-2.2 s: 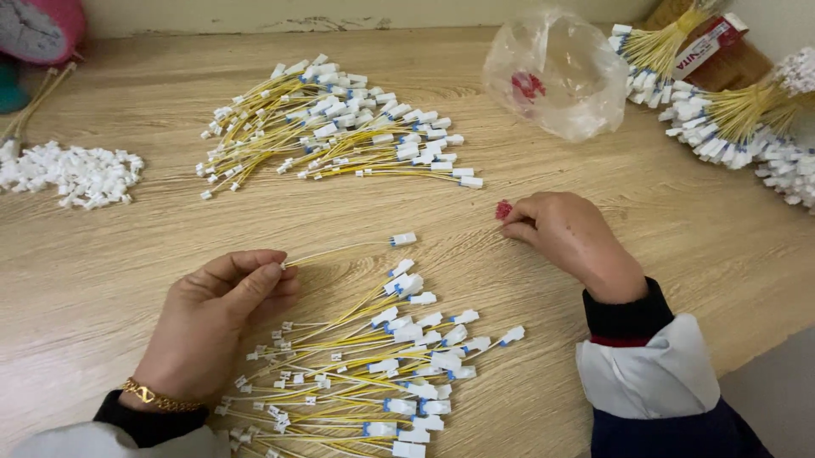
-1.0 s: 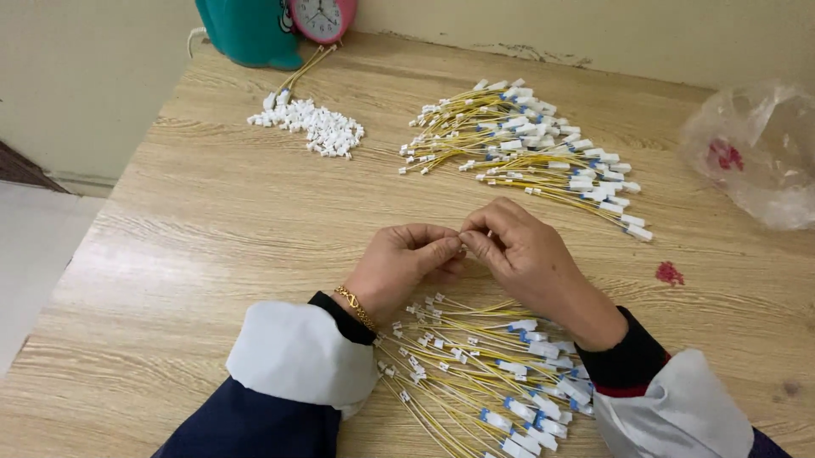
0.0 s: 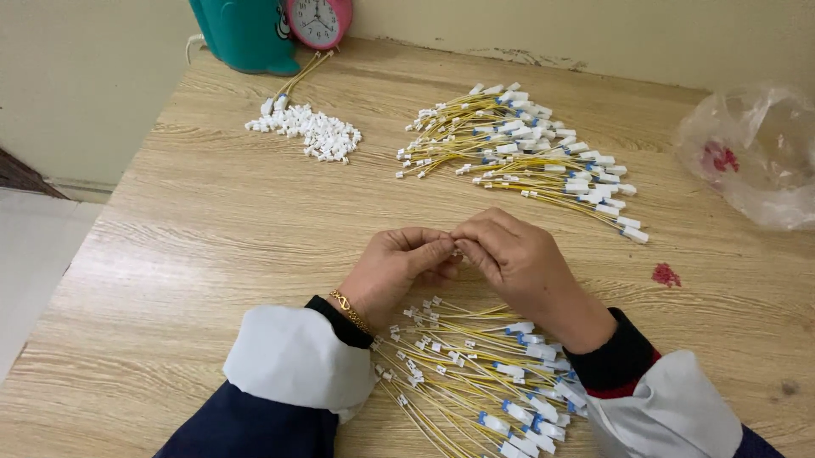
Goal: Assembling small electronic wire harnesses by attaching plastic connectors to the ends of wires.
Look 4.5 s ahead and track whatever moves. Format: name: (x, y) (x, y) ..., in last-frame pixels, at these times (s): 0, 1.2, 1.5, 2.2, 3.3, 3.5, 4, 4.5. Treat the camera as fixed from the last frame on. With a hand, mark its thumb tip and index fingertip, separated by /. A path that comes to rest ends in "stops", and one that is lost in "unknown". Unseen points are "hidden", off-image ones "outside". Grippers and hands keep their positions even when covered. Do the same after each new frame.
yellow wire harness with white connectors: (458, 252) (489, 246) (478, 242) (494, 251) (489, 256) (490, 256) (494, 251) (488, 253)
left hand: (453, 244)/(458, 246) (456, 247)/(460, 246) (449, 242)/(449, 227) (448, 240)/(453, 249) stops

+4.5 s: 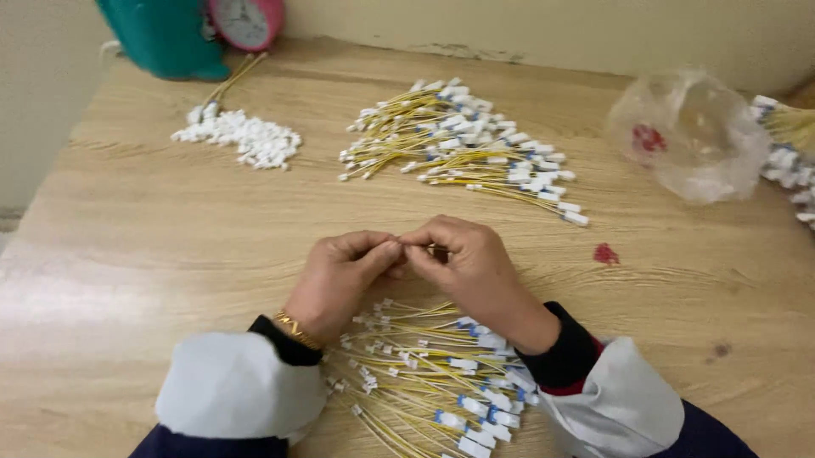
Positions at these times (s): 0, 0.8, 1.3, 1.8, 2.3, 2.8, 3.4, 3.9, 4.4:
yellow wire harness with white connectors: (436, 249) (437, 283) stops
yellow wire harness with white connectors: (526, 197) (522, 198) (461, 217) (449, 225) (451, 238) (437, 236) (440, 240) (440, 242) (442, 253)
left hand: (399, 245)/(405, 248) (401, 265)/(406, 269) (390, 240)/(388, 211) (385, 236)/(390, 225) (384, 241)/(391, 239) (371, 239)/(374, 235) (373, 243)/(378, 239) (381, 244)/(382, 241) (389, 243)/(388, 241)
right hand: (406, 251)/(398, 245) (567, 226)/(575, 212) (527, 238)/(515, 223) (525, 242)/(510, 229) (544, 239)/(540, 227) (636, 270)/(622, 261) (607, 269)/(611, 270) (612, 263)/(617, 269) (510, 250)/(497, 255)

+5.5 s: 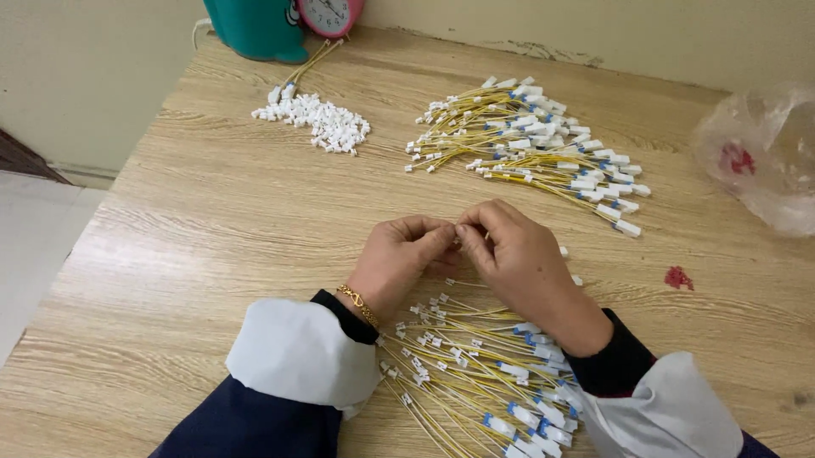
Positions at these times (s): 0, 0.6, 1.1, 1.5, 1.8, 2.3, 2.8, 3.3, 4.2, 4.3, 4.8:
yellow wire harness with white connectors: (460, 243) (458, 243) (488, 236) (495, 240) (495, 236) (486, 236) (485, 238) (489, 242) (497, 241) stops
right hand: (460, 227)/(460, 229) (463, 225)/(462, 225) (467, 231)/(462, 221) (462, 230)/(454, 224) (468, 226)/(460, 221) (466, 233)/(459, 228) (466, 234)/(463, 230) (465, 233)/(460, 231) (470, 239)/(461, 231) stops

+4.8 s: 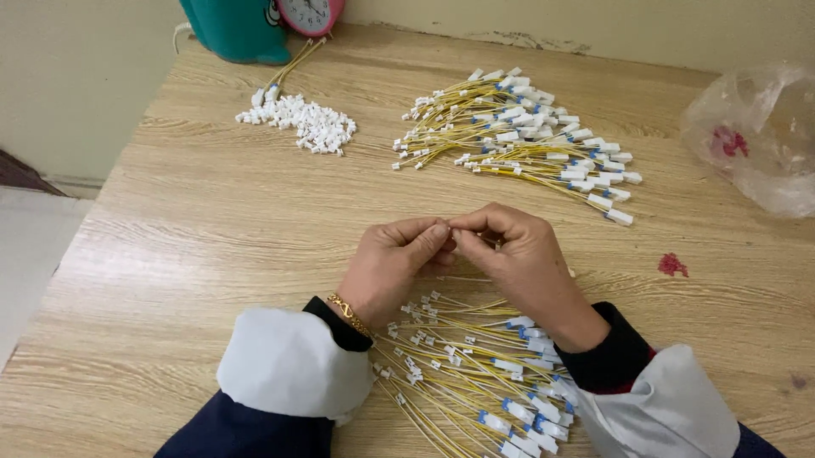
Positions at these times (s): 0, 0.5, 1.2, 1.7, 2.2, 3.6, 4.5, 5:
yellow wire harness with white connectors: (486, 238) (489, 239) (497, 275) (497, 275) (497, 275) hidden hidden hidden
yellow wire harness with white connectors: (568, 191) (568, 191) (561, 193) (520, 204) (509, 222) (483, 229) (487, 232) (489, 234)
left hand: (442, 229)/(455, 231) (445, 235)/(451, 232) (459, 278)/(470, 261) (447, 230)/(450, 216) (439, 225)/(449, 225) (422, 233)/(428, 232) (425, 235)/(431, 234) (429, 239)/(435, 238)
right hand: (458, 234)/(448, 225) (471, 241)/(456, 232) (614, 228)/(613, 202) (585, 225)/(579, 210) (575, 232)/(567, 218) (709, 295)/(696, 287) (693, 295)/(684, 288) (693, 288)/(689, 295)

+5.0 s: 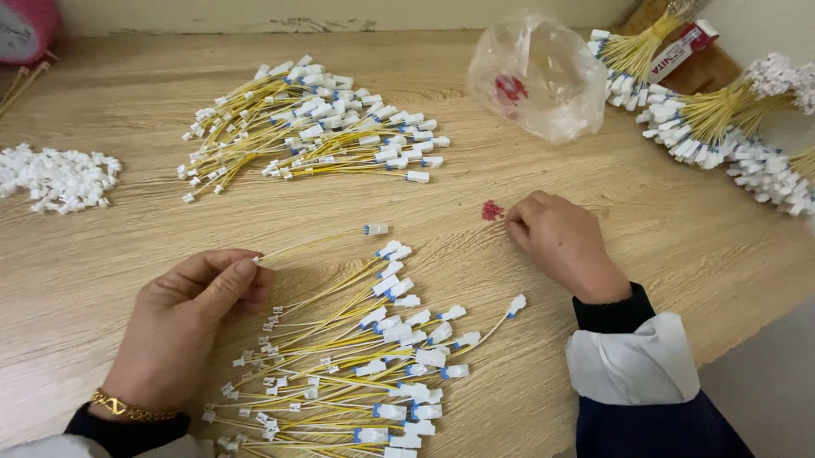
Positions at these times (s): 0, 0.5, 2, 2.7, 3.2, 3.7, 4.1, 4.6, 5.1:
yellow wire harness with white connectors: (318, 239) (313, 232) (268, 254) (293, 236) (293, 236) (292, 236) (300, 231) (294, 232) (288, 245)
left hand: (249, 269)/(258, 264) (259, 262)/(254, 255) (261, 245)/(273, 246) (246, 240)/(261, 240) (253, 238)/(268, 241) (254, 248)/(262, 267) (263, 250)/(279, 245) (263, 243)/(270, 250) (269, 247)/(274, 257)
right hand: (514, 223)/(514, 229) (370, 209)/(361, 224) (262, 243)/(249, 243) (252, 241)/(241, 238) (249, 244)/(240, 240) (261, 248)/(251, 245) (266, 241)/(262, 235) (283, 239)/(281, 233) (297, 234)/(290, 228)

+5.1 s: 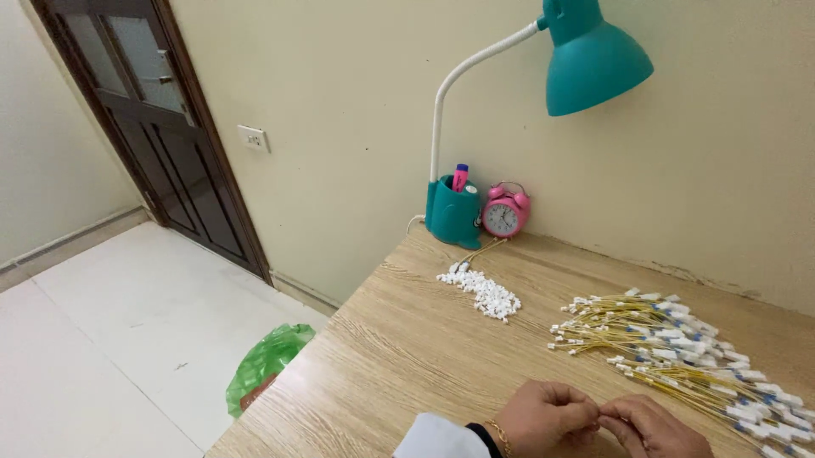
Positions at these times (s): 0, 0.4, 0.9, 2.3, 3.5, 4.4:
yellow wire harness with white connectors: (610, 423) (602, 428) (632, 422) stops
left hand: (595, 413)/(594, 423) (586, 413)/(593, 421) (587, 407)/(586, 395) (586, 400)/(591, 411) stops

